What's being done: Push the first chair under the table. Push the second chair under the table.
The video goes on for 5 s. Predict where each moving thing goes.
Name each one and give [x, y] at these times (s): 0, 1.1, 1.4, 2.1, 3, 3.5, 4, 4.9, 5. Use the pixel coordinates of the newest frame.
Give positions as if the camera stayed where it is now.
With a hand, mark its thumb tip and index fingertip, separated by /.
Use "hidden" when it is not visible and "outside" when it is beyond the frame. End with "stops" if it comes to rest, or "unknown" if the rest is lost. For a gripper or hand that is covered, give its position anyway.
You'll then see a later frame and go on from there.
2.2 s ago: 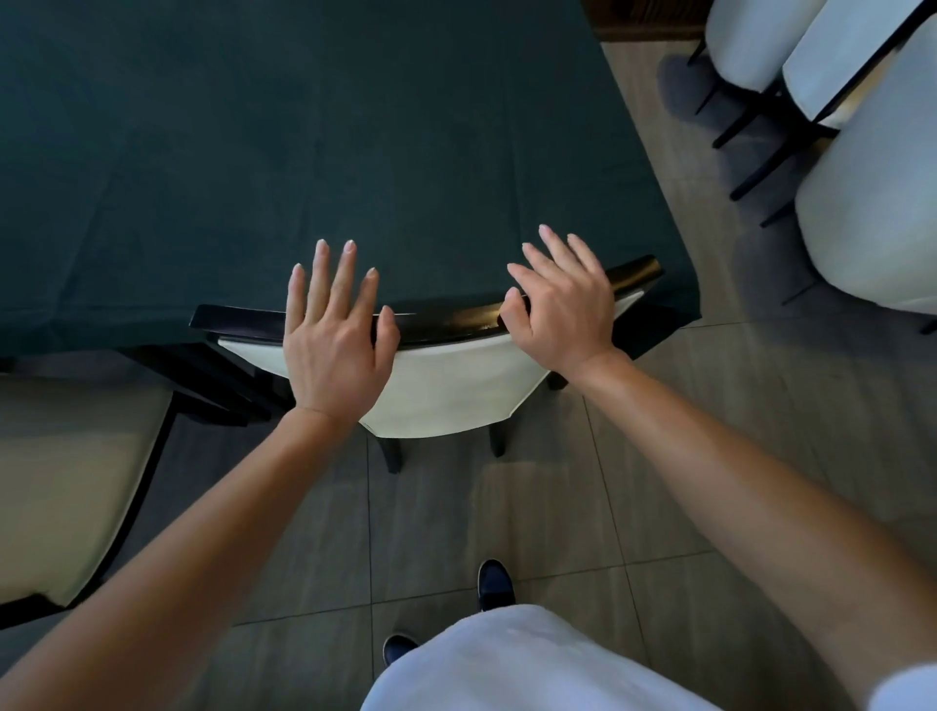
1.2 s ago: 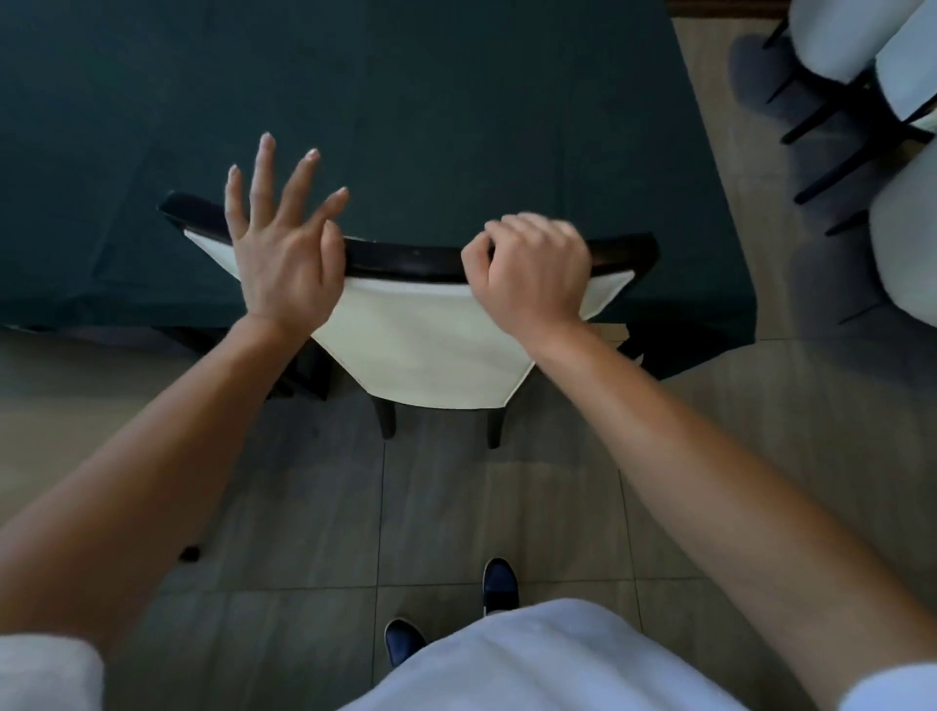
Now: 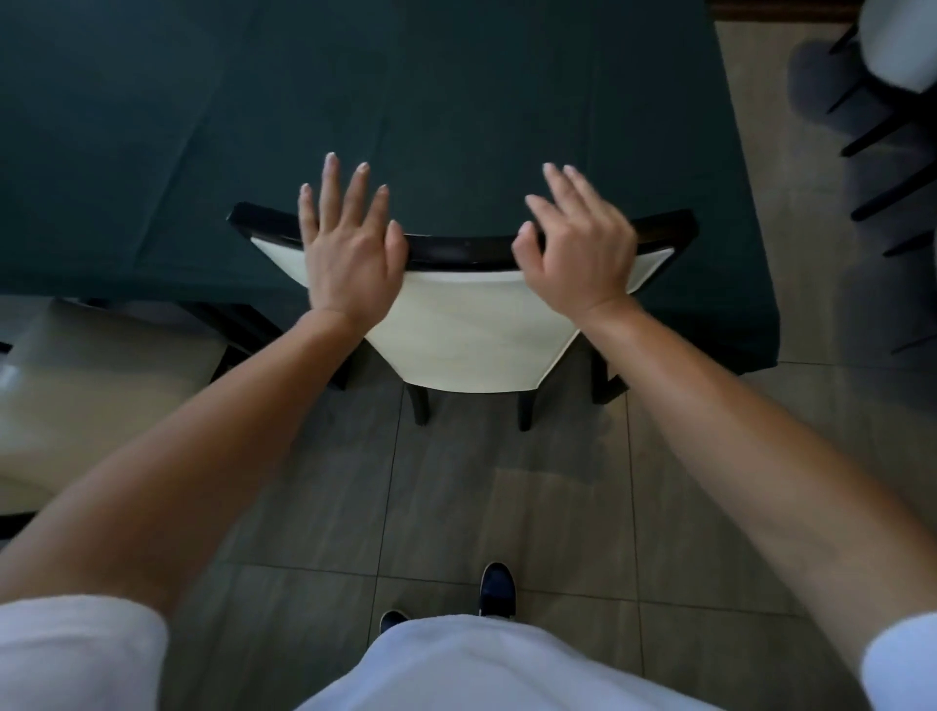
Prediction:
cream high-back chair with dark frame: [466, 320] [428, 327] outside stops
left hand: [388, 221]/[373, 189] [377, 247]/[380, 215] [241, 87]/[245, 22] outside outside outside outside outside outside
right hand: [533, 224]/[538, 204] [519, 235]/[529, 196] [419, 70]/outside [111, 157]/[57, 49] outside outside outside outside outside

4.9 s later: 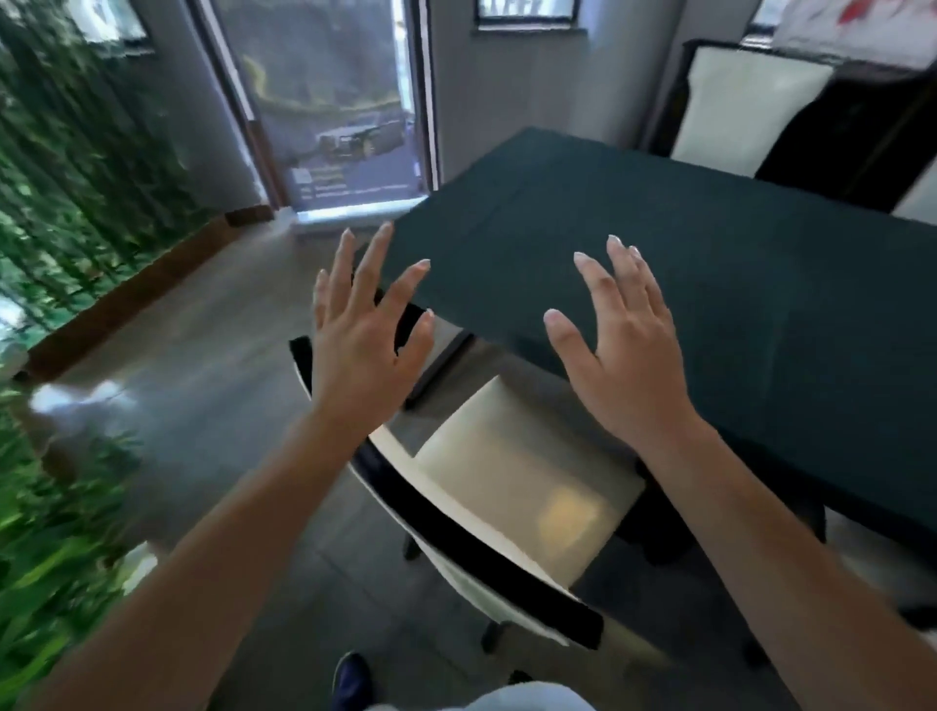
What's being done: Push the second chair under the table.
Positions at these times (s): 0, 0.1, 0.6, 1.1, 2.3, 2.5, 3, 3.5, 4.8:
cream high-back chair with dark frame: [468, 528] [468, 528] [468, 528] [468, 528] [429, 497] [414, 502] [407, 469] [447, 447] [488, 395]
left hand: [425, 312]/[420, 265] [428, 308]/[428, 262] [436, 337]/[455, 297] [394, 386]/[421, 351] [341, 394]/[372, 362] [318, 415]/[344, 374] [317, 367]/[337, 335] [382, 345]/[395, 319] [450, 260]/[463, 255]
right hand: [558, 309]/[584, 257] [552, 303]/[588, 258] [540, 404]/[600, 361] [494, 498]/[550, 463] [422, 481]/[464, 453] [426, 489]/[462, 452] [416, 434]/[457, 409] [491, 399]/[536, 383] [572, 322]/[596, 315]

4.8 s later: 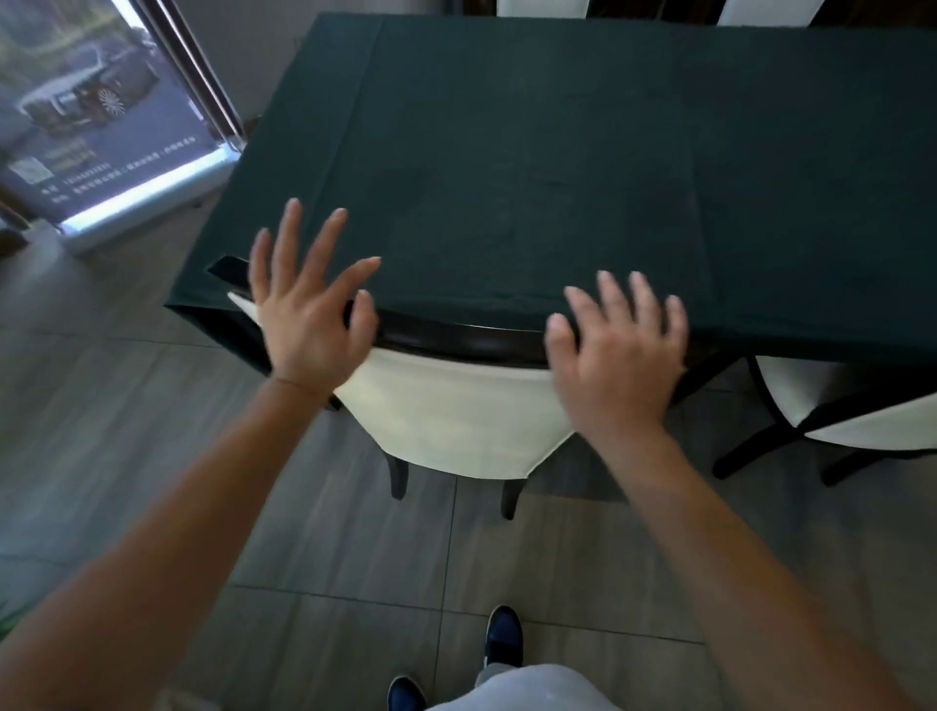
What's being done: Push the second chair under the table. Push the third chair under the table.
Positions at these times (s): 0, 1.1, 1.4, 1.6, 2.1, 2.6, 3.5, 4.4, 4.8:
cream high-back chair with dark frame: [457, 403] [454, 355] [483, 341] [474, 338] [469, 340] [471, 334] [469, 362] [469, 362] hidden
left hand: [356, 281]/[367, 261] [351, 235]/[355, 193] [405, 228]/[412, 199] [391, 222]/[394, 192] [393, 223]/[392, 188] [367, 227]/[355, 171] outside outside outside
right hand: [563, 313]/[577, 285] [517, 249]/[545, 211] [566, 222]/[607, 182] [545, 223]/[586, 183] [547, 223]/[577, 192] [500, 220]/[534, 159] [82, 3]/outside outside outside

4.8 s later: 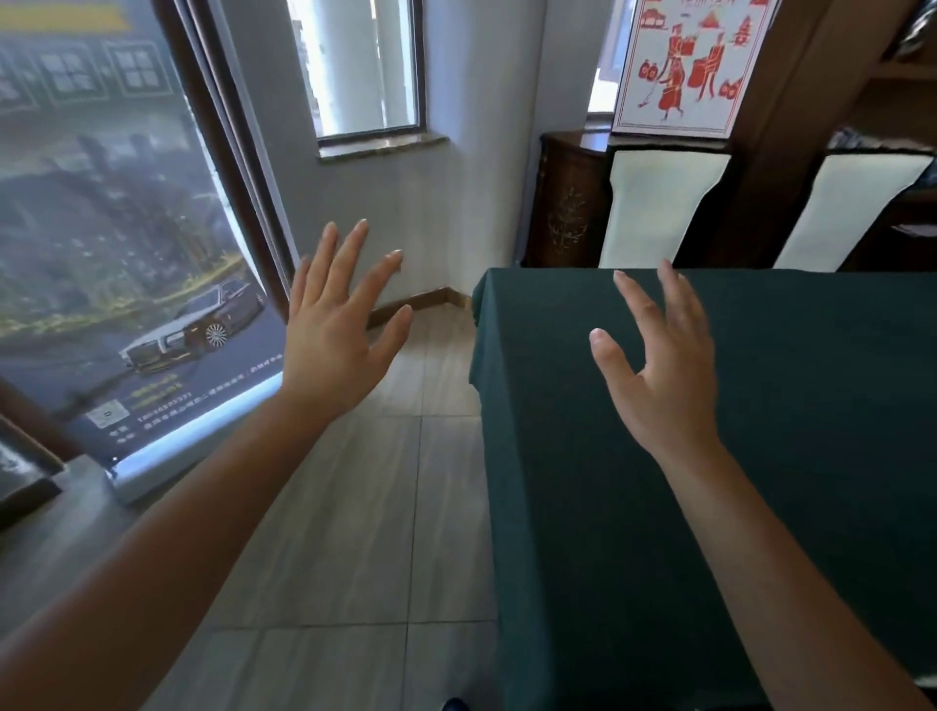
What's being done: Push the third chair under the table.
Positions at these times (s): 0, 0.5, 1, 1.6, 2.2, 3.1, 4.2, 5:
left hand: [406, 307]/[393, 258] [415, 209]/[408, 176] [414, 152]/[416, 129] [474, 110]/[478, 91] [495, 95]/[502, 81] [583, 93]/[595, 85] [644, 94]/[659, 86] [675, 101]/[691, 99]
right hand: [604, 329]/[624, 272] [534, 244]/[551, 209] [492, 176]/[513, 153] [533, 126]/[552, 109] [536, 107]/[555, 95] [603, 111]/[622, 102] [648, 106]/[668, 97] [656, 113]/[673, 108]

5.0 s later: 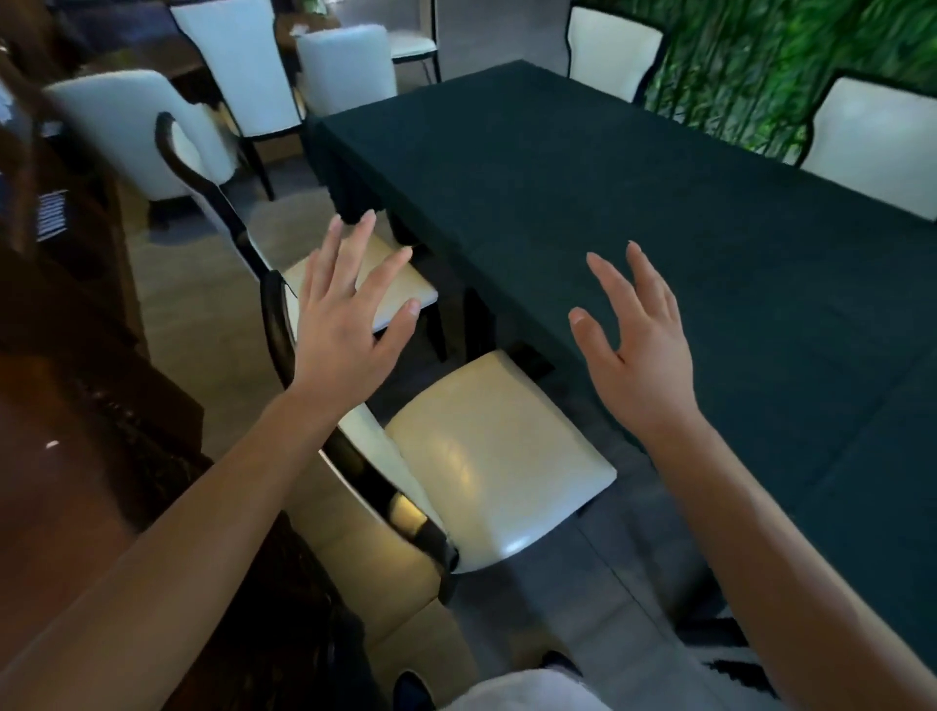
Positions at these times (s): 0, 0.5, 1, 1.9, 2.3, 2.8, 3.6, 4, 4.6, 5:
cream high-back chair with dark frame: [425, 462] [425, 462] [425, 462] [425, 462] [425, 462] [413, 472] [431, 469] [429, 443] [470, 430] [466, 427]
left hand: [409, 290]/[400, 251] [414, 273]/[417, 236] [498, 230]/[508, 196] [480, 263]/[512, 239] [382, 308]/[417, 289] [313, 361]/[344, 348] [314, 352]/[340, 354] [324, 320]/[346, 322] [389, 297]/[407, 306] [385, 287]/[411, 294]
right hand: [582, 309]/[595, 256] [579, 305]/[607, 254] [642, 284]/[676, 244] [574, 343]/[633, 319] [452, 375]/[511, 354] [370, 435]/[420, 427] [404, 437]/[432, 453] [389, 402]/[417, 412] [471, 375]/[501, 393] [457, 383]/[466, 408]

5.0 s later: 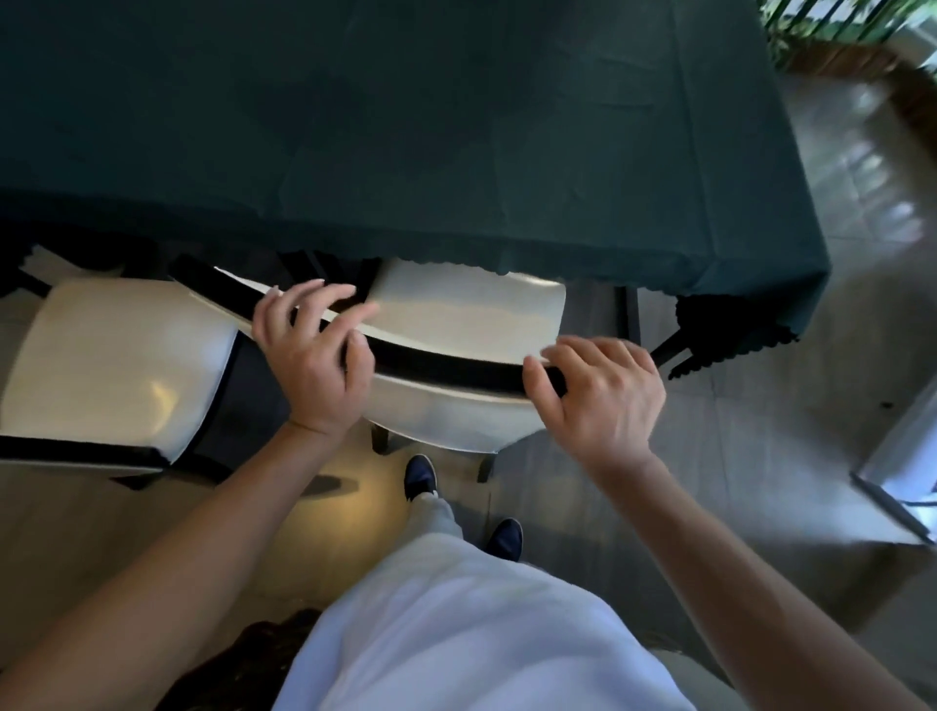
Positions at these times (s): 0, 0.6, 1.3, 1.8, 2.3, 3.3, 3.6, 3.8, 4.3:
cream high-back chair with dark frame: [447, 381] [472, 371] [476, 367] [481, 352] [458, 337] [522, 354] [517, 343] [512, 321] [498, 304]
left hand: [343, 314]/[367, 298] [406, 320]/[411, 290] [403, 313]/[418, 294] [427, 285]/[442, 256] [400, 247]/[408, 212] [500, 278]/[500, 239] [474, 256]/[468, 219] [458, 203]/[453, 173] [423, 161]/[434, 148]
right hand: [538, 344]/[551, 359] [591, 312]/[595, 318] [587, 315]/[595, 312] [587, 275]/[601, 243] [538, 254]/[560, 225] [658, 289]/[669, 276] [659, 257]/[662, 253] [659, 205]/[669, 185] [646, 183]/[651, 169]

